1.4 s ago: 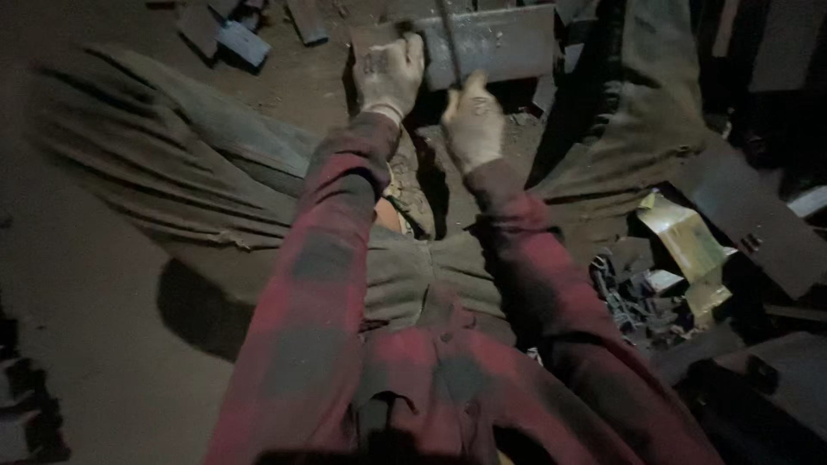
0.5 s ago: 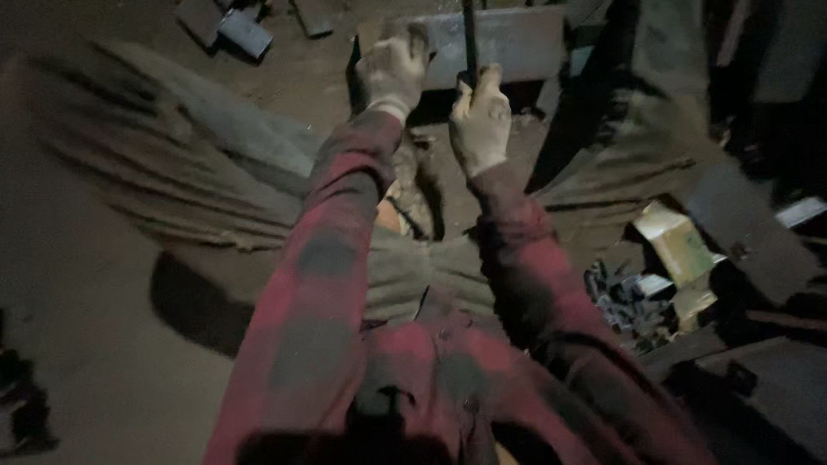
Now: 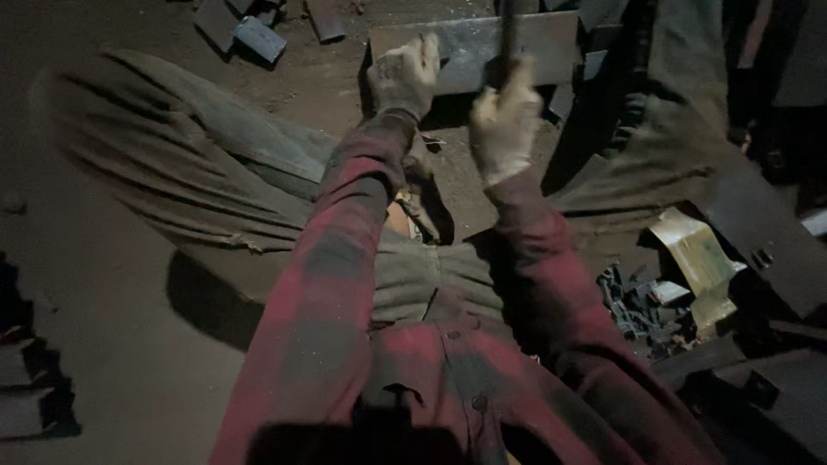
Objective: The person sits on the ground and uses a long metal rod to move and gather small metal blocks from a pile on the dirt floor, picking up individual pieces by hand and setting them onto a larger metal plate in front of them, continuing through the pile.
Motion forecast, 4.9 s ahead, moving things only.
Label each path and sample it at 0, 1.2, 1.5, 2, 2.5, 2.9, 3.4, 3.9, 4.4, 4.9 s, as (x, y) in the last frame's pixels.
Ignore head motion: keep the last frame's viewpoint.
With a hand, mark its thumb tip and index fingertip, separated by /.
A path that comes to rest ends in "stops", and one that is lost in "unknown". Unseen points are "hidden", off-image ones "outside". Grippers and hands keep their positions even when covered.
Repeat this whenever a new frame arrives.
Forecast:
long flat metal bar: (507, 39) (579, 6) outside (488, 18) (549, 15) (556, 14) outside outside outside outside
small metal block: hidden hidden hidden outside outside outside outside outside (442, 22) outside
left hand: (434, 28)/(422, 46) outside outside outside outside outside outside outside (420, 19)/(431, 36) outside
right hand: (489, 90)/(508, 70) (516, 72)/(511, 73) (487, 74)/(485, 86) (458, 98)/(456, 111) (488, 85)/(482, 93) (511, 87)/(504, 96) (540, 64)/(574, 56) (538, 59)/(568, 44) (541, 50)/(536, 60) (499, 40)/(510, 38)

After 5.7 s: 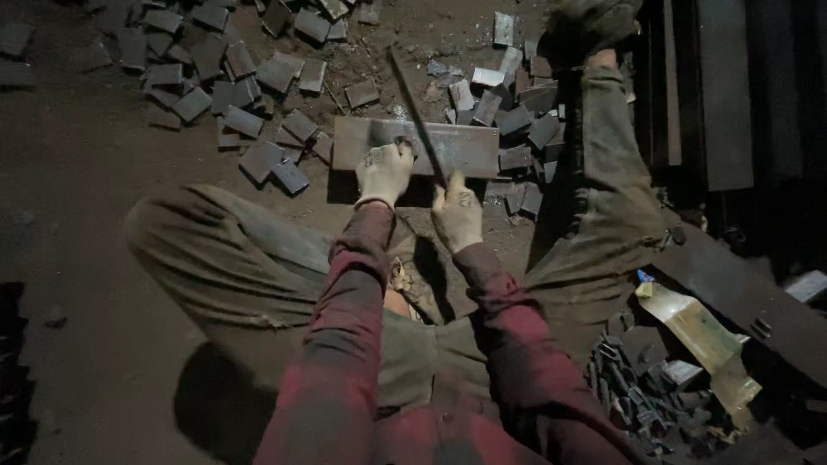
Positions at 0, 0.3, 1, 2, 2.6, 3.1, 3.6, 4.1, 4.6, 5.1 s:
long flat metal bar: (417, 119) (435, 141) (448, 107) (441, 105) (478, 120) (408, 127) (576, 116) (512, 88) (454, 118) (446, 130)
small metal block: hidden hidden hidden hidden hidden hidden hidden hidden (356, 82) (413, 149)
left hand: (406, 149)/(401, 157) (410, 155)/(409, 156) (411, 139)/(408, 153) (411, 140)/(400, 148) (409, 142)/(401, 158) (400, 141)/(395, 149) (386, 84)/(372, 49) (362, 115)/(346, 98) (363, 72)/(348, 76) (411, 141)/(402, 152)
right hand: (441, 184)/(452, 180) (441, 192)/(449, 187) (446, 186)/(452, 187) (452, 172)/(451, 193) (450, 177)/(452, 175) (420, 183)/(421, 165) (536, 170)/(526, 163) (498, 161)/(474, 176) (451, 171)/(434, 199) (450, 179)/(431, 210)

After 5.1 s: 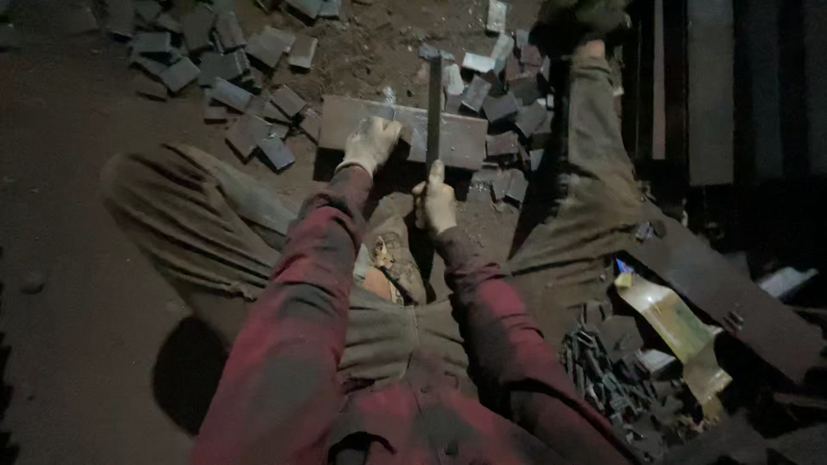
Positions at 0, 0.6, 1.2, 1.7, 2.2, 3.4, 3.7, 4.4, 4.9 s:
long flat metal bar: (434, 114) (415, 106) (448, 70) (462, 83) (411, 121) (419, 117) (417, 111) (400, 127) (413, 126)
small metal block: (402, 133) (391, 127) (384, 131) (390, 132) (394, 135) (386, 137) (382, 141) (384, 116) (385, 124)
left hand: (400, 125)/(392, 135) (394, 126)/(391, 147) (381, 120)/(378, 141) (393, 126)/(388, 146) (391, 139)/(386, 143) (385, 128)/(372, 114) (393, 136)/(372, 127) (391, 118)/(383, 123) (392, 110)/(387, 111)
right hand: (437, 163)/(417, 194) (420, 164)/(426, 185) (432, 159)/(435, 147) (442, 154)/(432, 161) (418, 163)/(420, 178) (434, 154)/(412, 188) (409, 165)/(405, 186) (404, 180)/(410, 183) (411, 168)/(415, 177)

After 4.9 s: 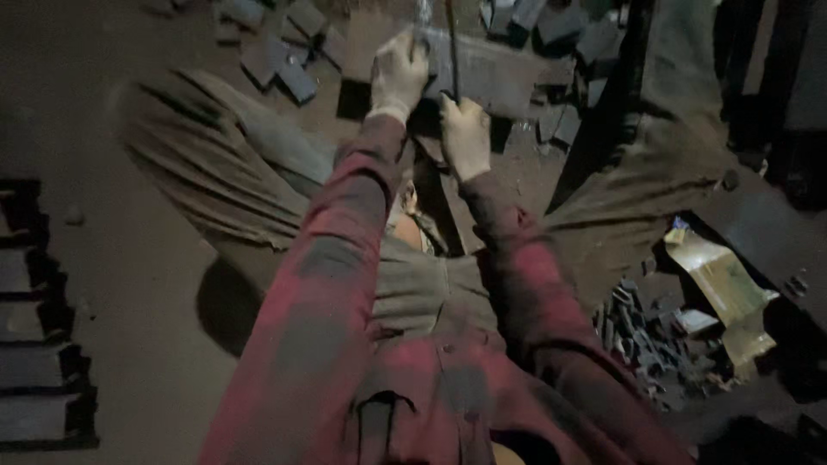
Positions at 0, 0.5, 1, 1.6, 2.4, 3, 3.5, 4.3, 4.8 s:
long flat metal bar: (452, 49) (476, 39) (517, 29) outside (462, 43) (507, 23) (456, 19) outside (473, 4)
small metal block: (420, 46) (415, 48) (462, 1) hidden hidden hidden hidden hidden hidden
small metal block: hidden hidden hidden hidden outside (422, 55) (425, 26) (426, 36) (437, 54)
left hand: (428, 28)/(422, 30) (425, 31)/(421, 26) (463, 20)/outside outside outside (440, 38)/(431, 37) (437, 61)/outside (437, 32)/(431, 37) (440, 47)/(438, 51)
right hand: (448, 102)/(451, 113) (457, 108)/(457, 97) (487, 78)/(485, 102) (505, 75)/(502, 106) (438, 110)/(429, 127) (470, 81)/(463, 81) (457, 85)/(454, 127) (501, 64)/(488, 61) (471, 80)/(467, 89)

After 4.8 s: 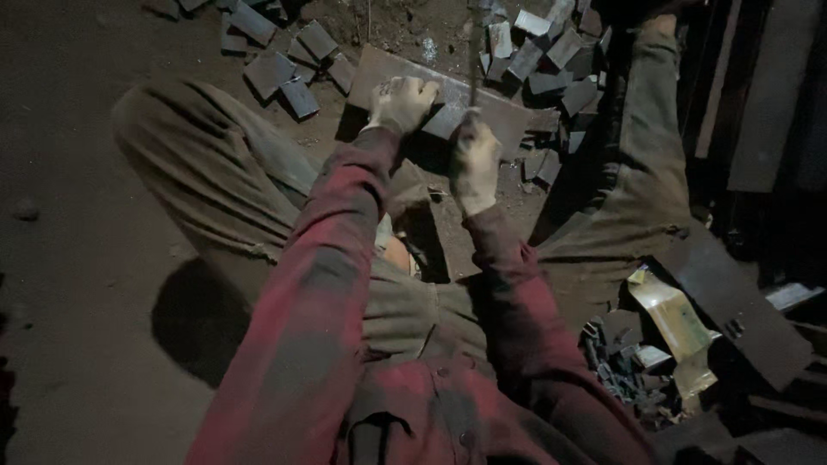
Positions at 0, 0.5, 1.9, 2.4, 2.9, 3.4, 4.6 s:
long flat metal bar: (474, 58) (520, 50) (596, 159) (523, 117) (468, 139) (468, 150) (464, 85)
small metal block: (432, 96) (432, 111) (507, 182) hidden hidden hidden hidden
left hand: (435, 90)/(432, 93) (438, 91)/(435, 95) (522, 232)/(524, 233) (462, 169)/(467, 176) outside outside (404, 58)/(413, 71)
right hand: (467, 126)/(459, 132) (474, 128)/(469, 137) (532, 215)/(505, 239) (476, 173)/(459, 199) (454, 197)/(442, 212) (449, 203)/(444, 218) (440, 130)/(428, 147)

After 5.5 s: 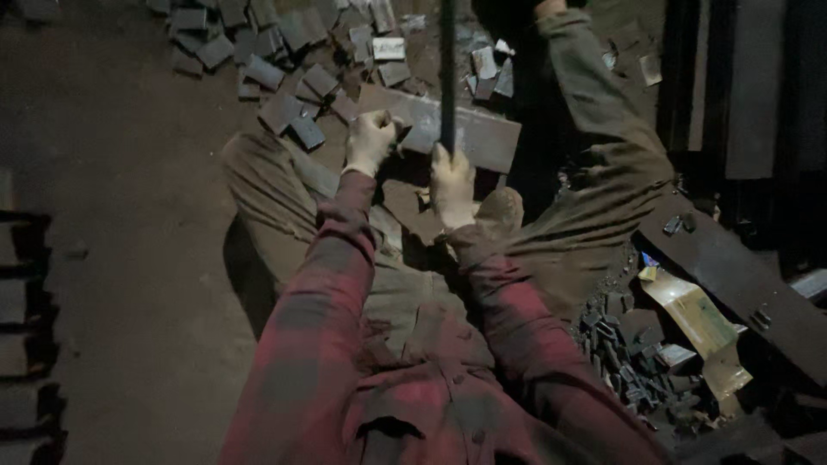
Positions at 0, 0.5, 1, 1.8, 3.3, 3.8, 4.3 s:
long flat metal bar: (447, 75) (430, 90) (417, 103) (436, 95) (428, 92) (445, 99) (460, 98)
left hand: (403, 115)/(392, 129) (401, 116)/(392, 121) (402, 122)/(388, 94) (406, 122)/(401, 129) (394, 106)/(392, 122) (395, 106)/(392, 119) (392, 102)/(388, 124)
right hand: (439, 150)/(437, 161) (428, 161)/(429, 157) (427, 163)/(434, 172) (429, 156)/(428, 156) (426, 154)/(427, 149) (428, 149)/(429, 149) (457, 144)/(433, 176)

